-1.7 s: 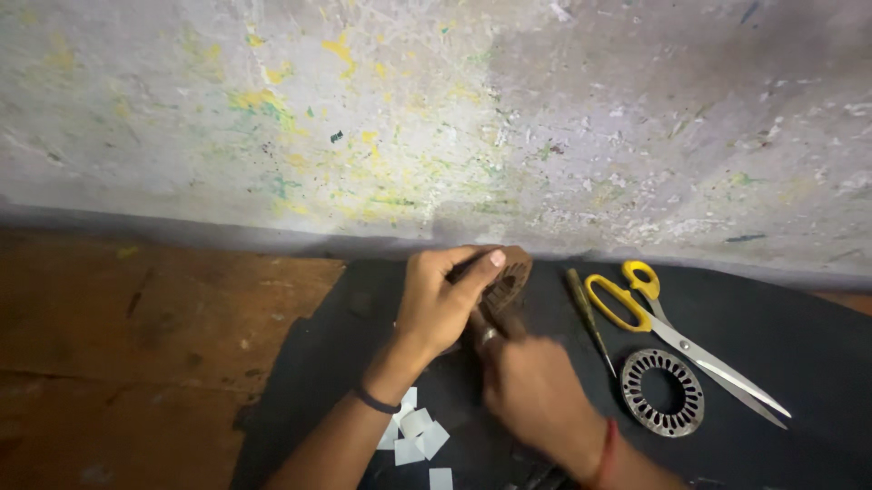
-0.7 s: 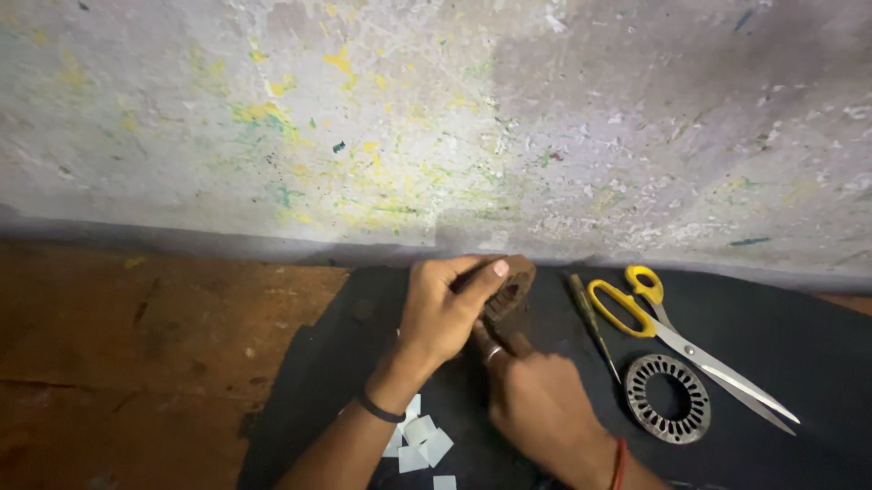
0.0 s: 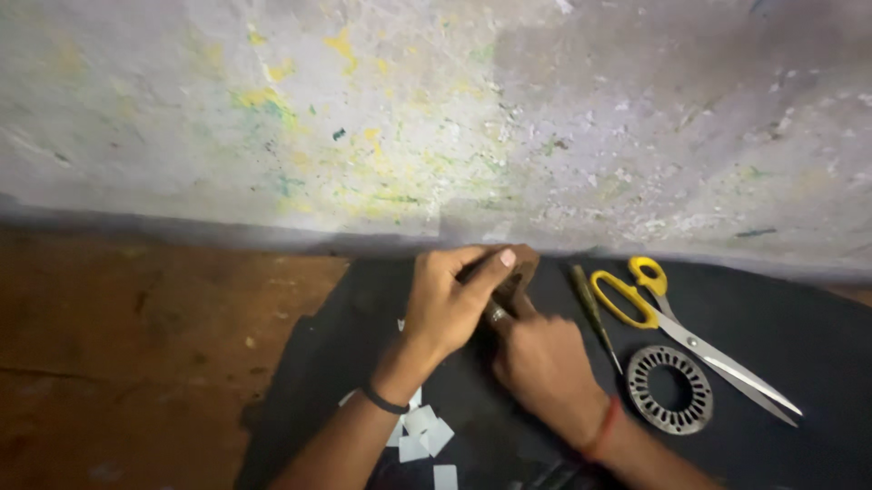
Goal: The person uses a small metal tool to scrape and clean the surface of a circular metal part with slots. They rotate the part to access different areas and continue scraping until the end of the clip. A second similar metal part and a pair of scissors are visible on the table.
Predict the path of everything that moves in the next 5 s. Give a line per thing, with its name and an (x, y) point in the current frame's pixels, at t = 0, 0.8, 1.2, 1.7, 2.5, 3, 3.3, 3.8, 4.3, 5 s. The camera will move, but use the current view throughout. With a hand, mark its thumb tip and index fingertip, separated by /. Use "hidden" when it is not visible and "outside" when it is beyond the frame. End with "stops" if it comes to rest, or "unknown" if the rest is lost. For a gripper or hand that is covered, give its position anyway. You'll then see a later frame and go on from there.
brown sandpaper strip: (505, 306) (499, 331) (502, 304) (515, 311) (535, 292) (510, 295) (502, 322) (501, 322) (507, 323) (499, 329)
left hand: (508, 257)/(508, 251) (506, 253)/(505, 248) (505, 255)/(504, 251) (495, 242)/(494, 246) (499, 255)/(497, 276) (511, 255)/(514, 245) stops
right hand: (501, 354)/(495, 337) (510, 367)/(481, 312) (501, 350)/(487, 330) (525, 328)/(501, 304) (536, 308)/(520, 283) (521, 316)/(505, 281) (491, 329)/(480, 315) (499, 332)/(485, 313) (505, 333)/(492, 313) (496, 329)/(491, 321)

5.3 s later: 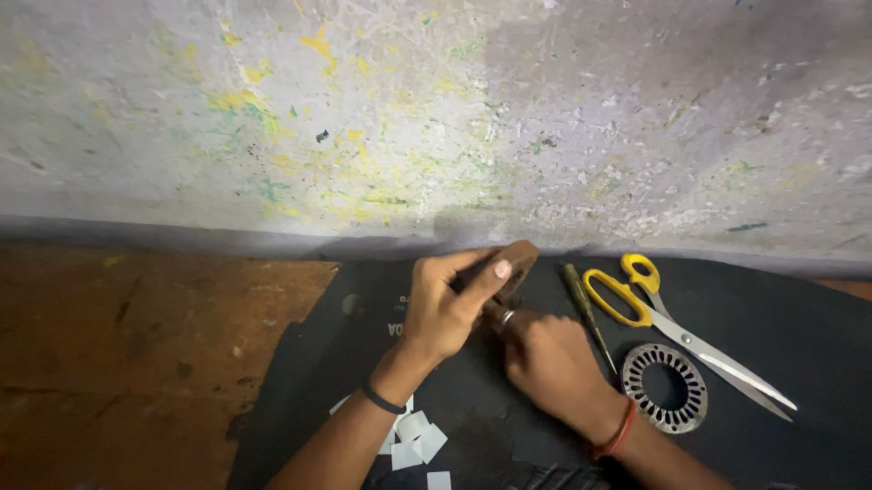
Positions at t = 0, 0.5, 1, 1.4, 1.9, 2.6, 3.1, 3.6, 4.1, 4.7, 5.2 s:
rusty slotted metal ring: (503, 286) (499, 285) (488, 301) (489, 291) (494, 289) (499, 289) (501, 290) (502, 286) (503, 293) (503, 287) (483, 288)
brown sandpaper strip: (496, 321) (504, 301) (495, 327) (489, 322) (494, 330) (500, 340) (507, 342) (507, 340) hidden hidden (505, 299)
left hand: (505, 266)/(507, 250) (488, 319)/(484, 310) (505, 273)/(502, 300) (510, 268)/(494, 275) (513, 267)/(484, 296) (517, 273)/(483, 301) (519, 272)/(487, 300) (519, 268)/(493, 292) (520, 272)/(501, 292) (524, 269)/(498, 289) (481, 268)/(463, 295)
right hand: (512, 342)/(499, 327) (506, 332)/(497, 314) (499, 343)/(482, 325) (491, 337)/(486, 320) (520, 319)/(513, 306) (488, 353)/(476, 352) (490, 355)/(473, 345) (493, 338)/(474, 327) (518, 350)/(494, 330) (531, 331)/(522, 308) (517, 330)/(494, 294)

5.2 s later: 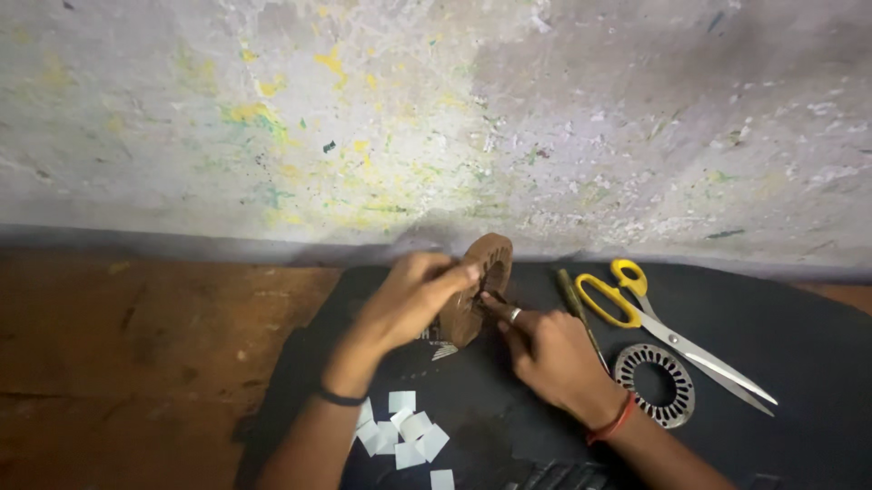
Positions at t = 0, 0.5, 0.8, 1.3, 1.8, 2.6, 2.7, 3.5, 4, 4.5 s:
rusty slotted metal ring: (477, 290) (475, 285) (466, 305) (471, 300) (478, 301) (485, 305) (487, 305) (488, 305) (480, 300) (474, 296)
brown sandpaper strip: (497, 301) (515, 302) (511, 312) (477, 324) (483, 327) (492, 332) (493, 335) (503, 354) (521, 313) (524, 348)
left hand: (476, 271)/(457, 297) (473, 262)/(483, 275) (481, 249)/(494, 278) (493, 262)/(491, 236) (499, 270)/(507, 253) (503, 274)/(510, 253) (510, 277)/(513, 252) (511, 275)/(510, 250) (501, 264)/(504, 245) (488, 257)/(496, 240)
right hand: (509, 330)/(487, 297) (510, 319)/(505, 283) (509, 326)/(509, 300) (479, 343)/(472, 323) (489, 336)/(482, 328) (507, 349)/(491, 328) (516, 339)/(508, 312) (478, 333)/(483, 358) (537, 309)/(531, 322) (511, 359)/(500, 345)

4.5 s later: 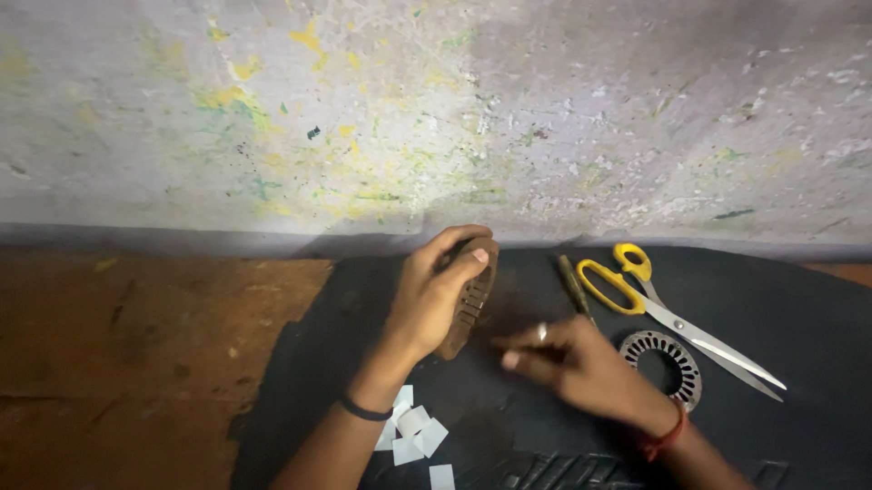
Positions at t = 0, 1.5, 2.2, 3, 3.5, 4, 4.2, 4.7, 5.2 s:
rusty slotted metal ring: (467, 297) (463, 296) (478, 297) (488, 286) (483, 298) (484, 294) (490, 295) stops
brown sandpaper strip: (523, 348) (527, 377) (510, 328) (510, 326) (497, 329) (490, 323) (492, 335) (489, 319) (498, 332)
left hand: (480, 255)/(490, 235) (461, 254)/(490, 230) (504, 258)/(496, 227) (496, 306)/(498, 244) (502, 278)/(495, 245) (506, 275)/(501, 246) (509, 277)/(502, 245) (511, 277)/(507, 246) (508, 279)/(502, 253)
right hand: (509, 362)/(497, 346) (573, 310)/(586, 269) (512, 347)/(518, 330) (497, 337)/(503, 312) (498, 338)/(486, 306) (490, 336)/(489, 325) (485, 341)/(480, 325) (477, 331)/(489, 336) (481, 329)/(493, 333)

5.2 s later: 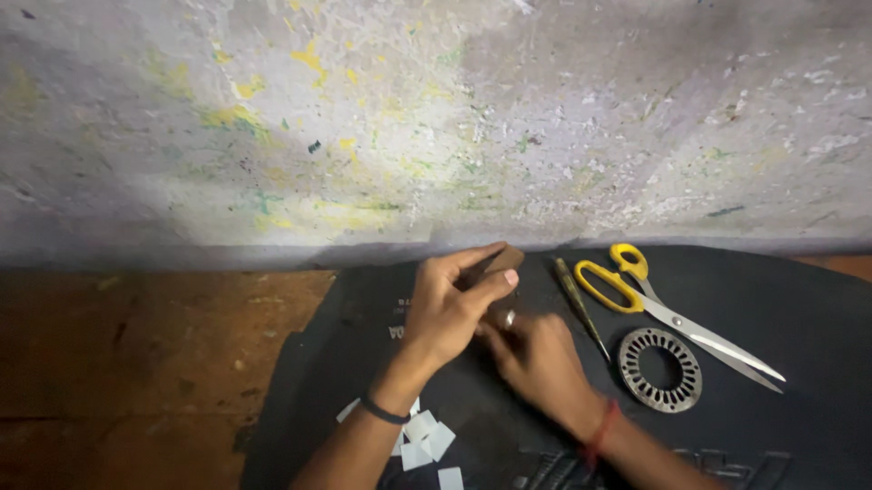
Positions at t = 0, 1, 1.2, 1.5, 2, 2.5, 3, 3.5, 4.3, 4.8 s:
right hand: (482, 328)/(494, 332) (500, 337)/(496, 315) (488, 330)/(495, 326) (487, 339)/(491, 333) (486, 337)/(486, 328) (483, 333)/(498, 336) (486, 334)/(486, 325) (484, 333)/(497, 339) (483, 329)/(497, 333) (490, 320)/(500, 319)

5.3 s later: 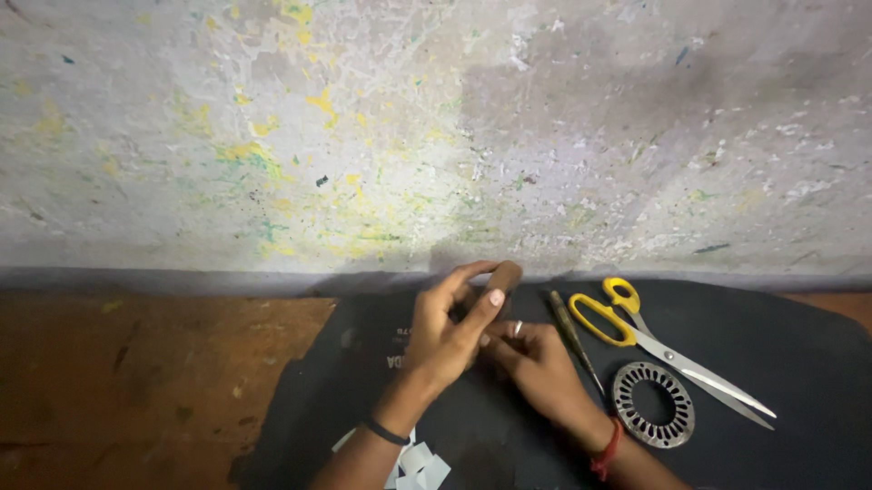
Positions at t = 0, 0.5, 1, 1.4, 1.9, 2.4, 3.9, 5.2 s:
rusty slotted metal ring: (488, 310) (480, 326) (486, 325) (488, 327) (488, 323) (487, 325) (473, 323) (480, 321)
brown sandpaper strip: (501, 339) (488, 342) (492, 362) (496, 358) (494, 356) (495, 341) (535, 421) (535, 421)
olive-handled screwdriver: (576, 342) (576, 342) (576, 342) (576, 342) (576, 342) (576, 342) (575, 330) (537, 357)
left hand: (501, 293)/(499, 268) (493, 292)/(495, 275) (497, 291)/(497, 276) (502, 292)/(500, 275) (502, 286)/(499, 276) (499, 290)/(498, 278) (481, 284)/(486, 272) (492, 287)/(494, 272)
right hand: (487, 345)/(474, 342) (486, 350)/(482, 335) (478, 367)/(474, 362) (482, 365)/(479, 357) (478, 356)/(471, 356) (482, 350)/(490, 347) (576, 345)/(585, 334) (501, 354)/(508, 344)

